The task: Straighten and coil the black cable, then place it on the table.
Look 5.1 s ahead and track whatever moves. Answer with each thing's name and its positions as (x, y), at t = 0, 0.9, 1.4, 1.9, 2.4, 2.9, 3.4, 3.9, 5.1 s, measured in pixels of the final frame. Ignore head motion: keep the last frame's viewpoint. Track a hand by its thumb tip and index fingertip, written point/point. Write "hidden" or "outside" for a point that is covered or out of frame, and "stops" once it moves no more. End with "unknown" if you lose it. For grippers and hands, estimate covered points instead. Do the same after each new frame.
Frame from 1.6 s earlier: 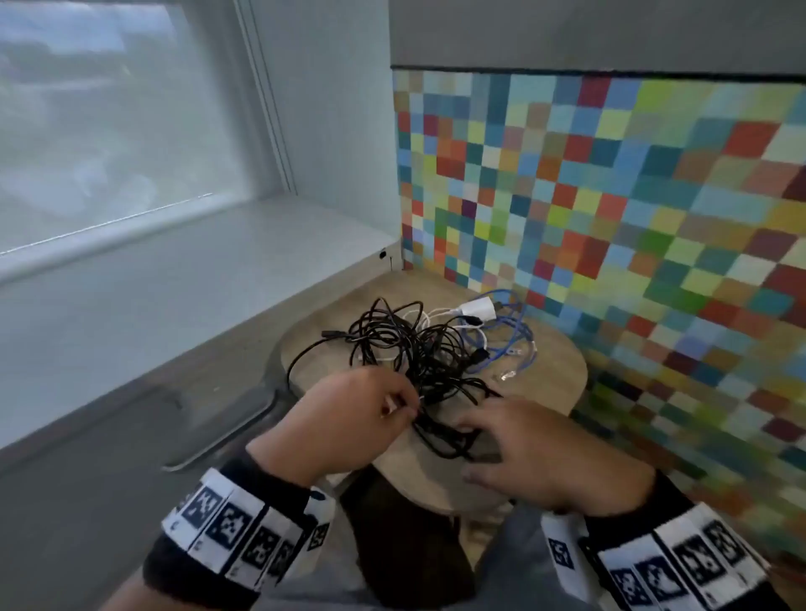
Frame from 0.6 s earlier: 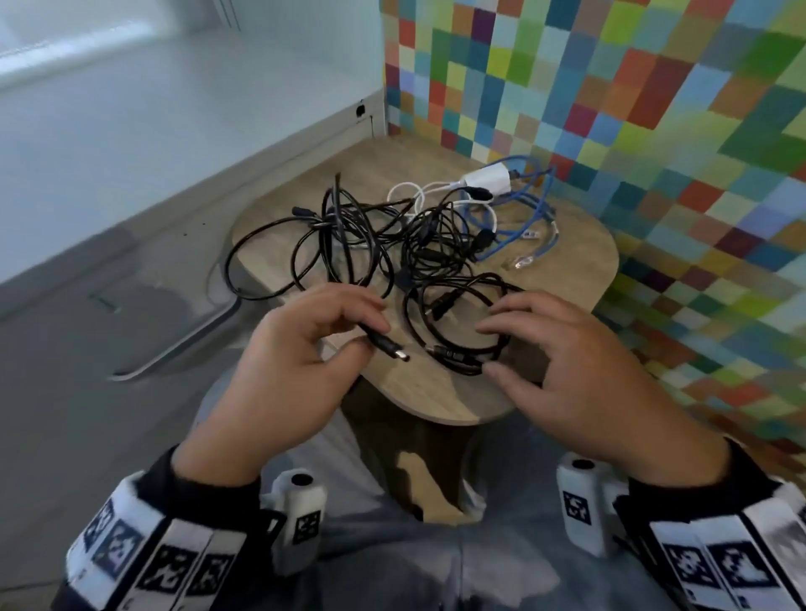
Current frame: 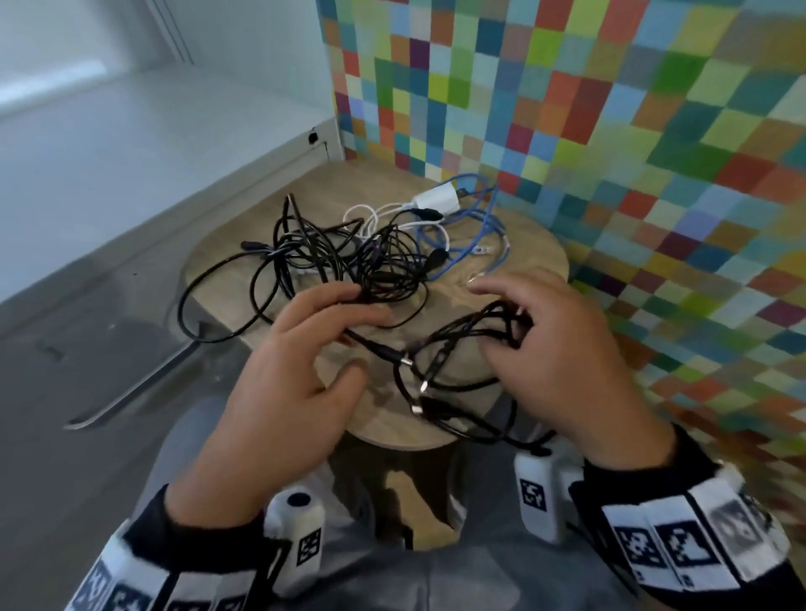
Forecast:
thick black HDMI cable: (469, 372) (391, 358) (291, 332) (335, 355) (360, 389) (370, 348) (367, 330) (367, 331) (412, 327)
left hand: (360, 359)/(392, 320) (360, 303)/(361, 263) (211, 288)/(217, 250) (296, 316)/(284, 294) (318, 317)/(306, 329) (248, 284)/(261, 318) (229, 287)/(247, 308) (277, 303)/(239, 257) (355, 367)/(381, 382)
right hand: (480, 337)/(465, 285) (445, 332)/(437, 321) (537, 292)/(533, 300) (362, 323)/(354, 307) (405, 330)/(432, 356) (489, 272)/(484, 300) (495, 272)/(435, 265) (421, 339)/(405, 321) (444, 307)/(442, 281)

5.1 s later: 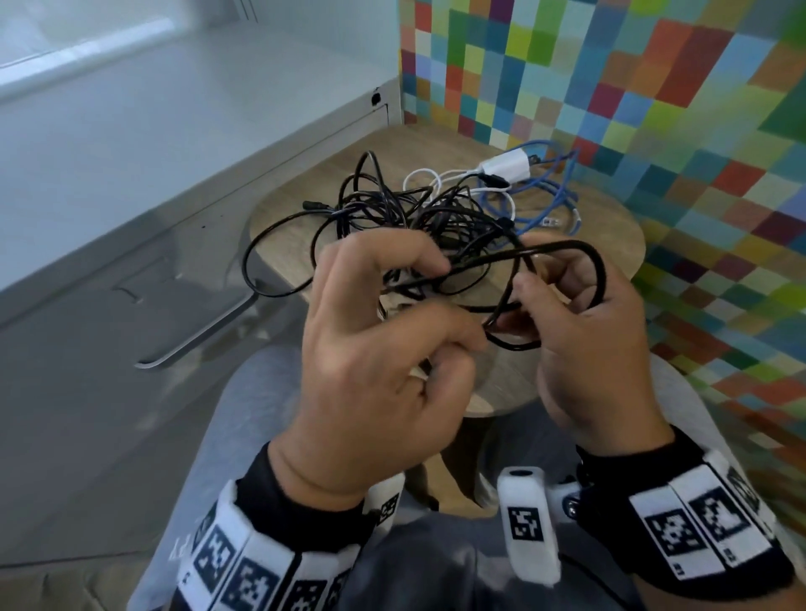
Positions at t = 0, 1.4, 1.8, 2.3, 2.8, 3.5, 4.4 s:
thick black HDMI cable: (491, 287) (461, 305) (499, 291) (529, 123) (577, 94) (453, 240) (421, 262)
left hand: (435, 321)/(460, 338) (351, 279)/(379, 267) (351, 236)/(350, 209) (330, 280)/(389, 225) (355, 255)/(396, 244) (371, 250)/(407, 208) (409, 256)/(451, 253)
right hand: (518, 273)/(524, 243) (542, 280)/(542, 230) (627, 321)/(642, 188) (605, 205)/(630, 184) (567, 210)/(636, 114) (513, 247)/(484, 215) (445, 356)/(422, 357)

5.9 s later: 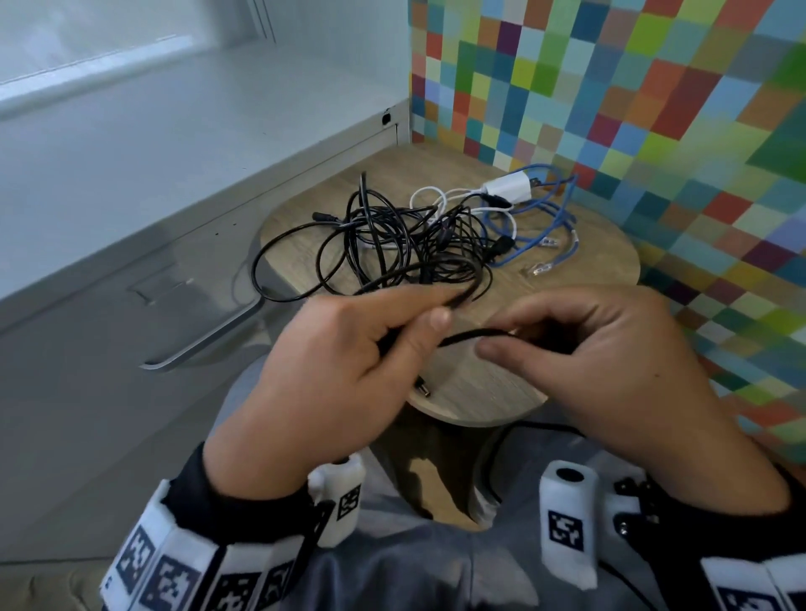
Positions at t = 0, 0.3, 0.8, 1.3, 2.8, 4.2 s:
thick black HDMI cable: (441, 315) (458, 333) (423, 252) (440, 254) (407, 326) (438, 326)
left hand: (440, 308)/(466, 293) (426, 314)/(416, 371) (341, 244)/(358, 277) (442, 285)/(465, 308) (397, 275)/(391, 310) (395, 301)/(393, 362)
right hand: (474, 352)/(479, 336) (519, 332)/(513, 308) (514, 298)/(493, 283) (440, 364)/(429, 376) (447, 398)/(444, 383) (542, 276)/(526, 259)

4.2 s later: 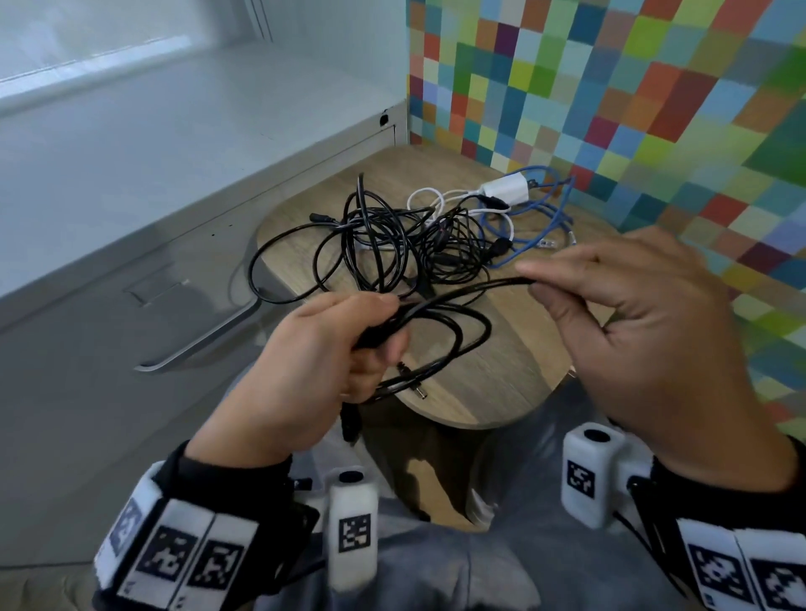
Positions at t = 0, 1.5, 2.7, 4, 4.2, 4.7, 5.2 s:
thick black HDMI cable: (435, 328) (425, 305) (455, 305) (396, 287) (388, 273) (467, 307) (480, 304)
left hand: (391, 303)/(389, 365) (350, 249)/(366, 291) (389, 262)/(401, 309) (309, 239)/(338, 277) (304, 244)/(341, 278) (395, 272)/(420, 305) (405, 273)/(428, 323)
right hand: (538, 277)/(522, 261) (478, 327)/(468, 276) (481, 330)/(522, 293) (508, 308)/(499, 311) (496, 318)/(491, 315) (487, 316)/(519, 306) (515, 306)/(535, 289)

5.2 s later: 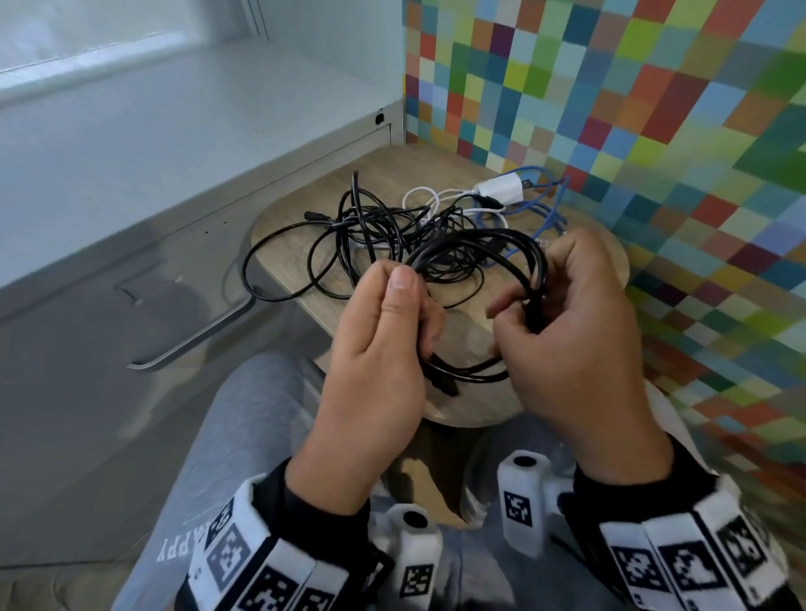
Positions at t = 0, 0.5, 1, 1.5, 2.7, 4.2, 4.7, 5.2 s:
thick black HDMI cable: (474, 302) (360, 280) (391, 276) (438, 286) (450, 281) (449, 272) (457, 271) (469, 265)
left hand: (399, 270)/(422, 321) (257, 231)/(298, 265) (310, 247)/(344, 272) (358, 262)/(387, 291) (368, 250)/(398, 288) (371, 261)/(402, 295) (370, 257)/(393, 275) (382, 282)/(393, 283)
right hand: (509, 305)/(528, 287) (455, 351)/(444, 338) (452, 374)/(423, 320) (440, 411)/(476, 341) (453, 368)/(497, 331) (447, 331)/(493, 317) (474, 327)/(494, 305) (484, 318)/(509, 302)

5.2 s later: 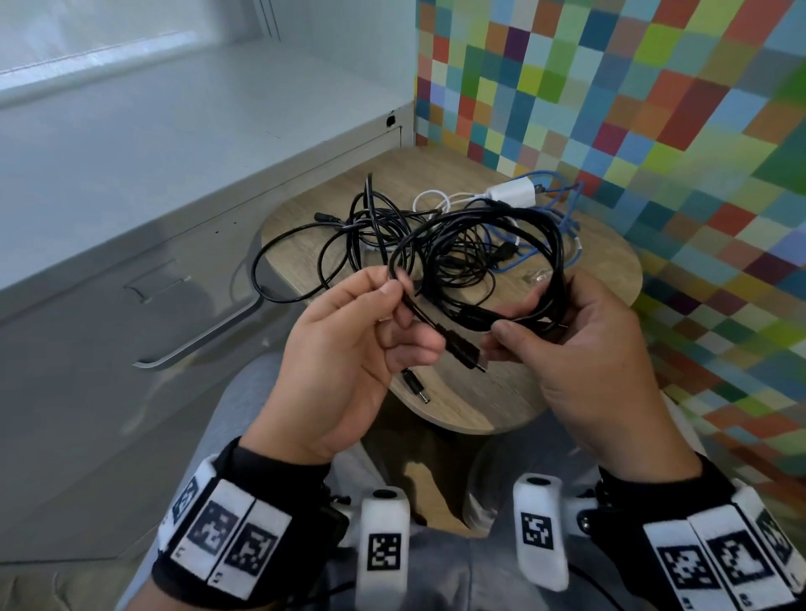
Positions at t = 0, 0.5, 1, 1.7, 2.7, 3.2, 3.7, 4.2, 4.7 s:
thick black HDMI cable: (485, 271) (461, 274) (470, 275) (489, 281) (539, 246) (509, 246) (515, 254) (493, 261) (489, 245)
left hand: (396, 287)/(408, 288) (401, 277)/(402, 280) (415, 288)/(418, 290) (438, 287)/(435, 253) (451, 340)/(460, 327) (461, 328)/(441, 311) (453, 309)/(438, 297) (442, 301)/(445, 311) (451, 312)/(445, 290)
right hand: (498, 325)/(526, 309) (469, 348)/(491, 327) (475, 344)/(499, 322) (496, 352)/(518, 328) (531, 304)/(565, 294) (487, 323)/(522, 308) (488, 341)/(503, 316) (481, 347)/(469, 318) (496, 313)/(494, 302)

